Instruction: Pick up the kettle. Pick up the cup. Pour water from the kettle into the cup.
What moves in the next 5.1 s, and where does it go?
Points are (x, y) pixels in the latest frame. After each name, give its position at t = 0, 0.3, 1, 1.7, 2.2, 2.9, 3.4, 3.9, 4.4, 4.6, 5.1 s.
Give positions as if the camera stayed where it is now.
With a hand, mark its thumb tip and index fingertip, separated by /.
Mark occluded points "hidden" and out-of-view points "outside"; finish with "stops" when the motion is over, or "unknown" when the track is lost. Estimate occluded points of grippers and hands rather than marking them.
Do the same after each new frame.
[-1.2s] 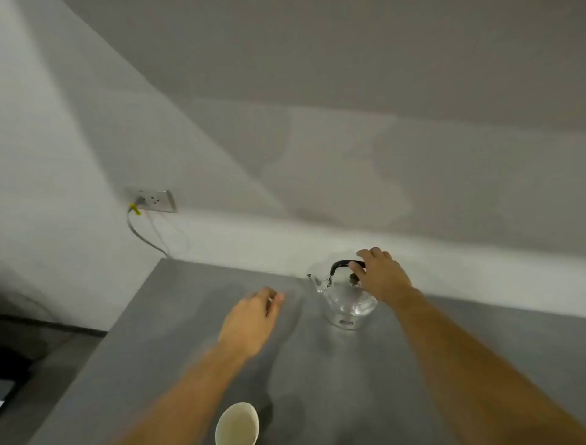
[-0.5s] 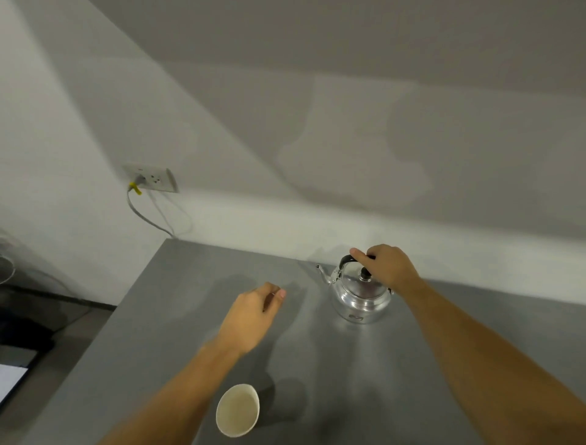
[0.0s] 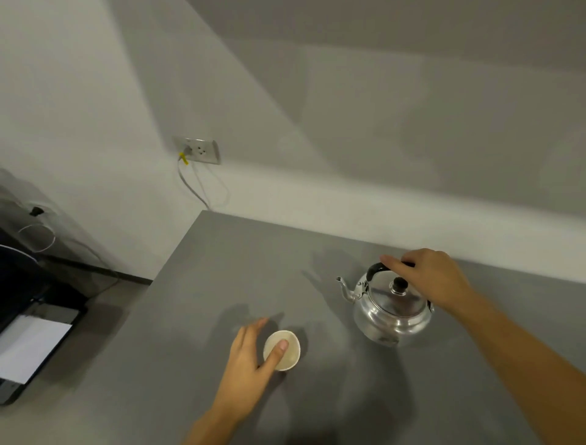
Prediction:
silver metal kettle with black handle: (392, 309) (376, 337) (358, 365) (355, 359) (362, 341) (361, 339) stops
left hand: (282, 344)/(270, 319) (302, 386)/(277, 332) (301, 372)/(289, 342) stops
right hand: (383, 257)/(415, 282) (372, 283)/(393, 306) (328, 327)/(364, 346) (301, 326)/(337, 332) (294, 326)/(329, 337) (290, 323)/(325, 334) (288, 321)/(322, 330) stops

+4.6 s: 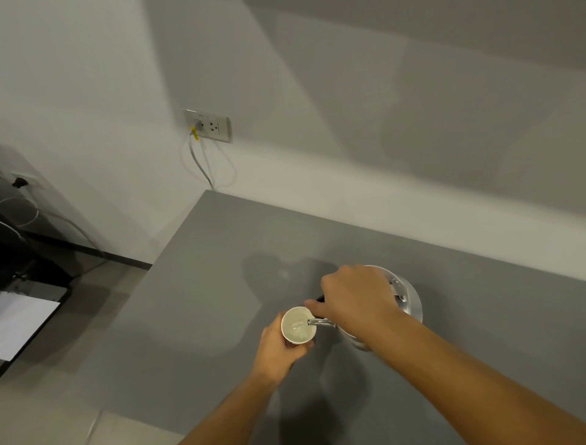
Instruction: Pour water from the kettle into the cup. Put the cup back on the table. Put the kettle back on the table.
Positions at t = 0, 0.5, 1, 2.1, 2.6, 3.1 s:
silver metal kettle with black handle: (379, 308) (379, 309) (376, 336) (419, 270) (391, 239) (390, 234)
white paper cup: (299, 327) (298, 326) (297, 326) (286, 330) stops
left hand: (314, 344)/(301, 316) (314, 344)/(301, 316) (313, 348)/(300, 320) (303, 250)/(307, 265) (327, 216)/(325, 231) (325, 219)/(324, 233)
right hand: (308, 293)/(341, 301) (311, 292)/(343, 301) (337, 294)/(370, 308) (419, 217)/(439, 251) (403, 204)/(415, 215) (401, 198)/(412, 210)

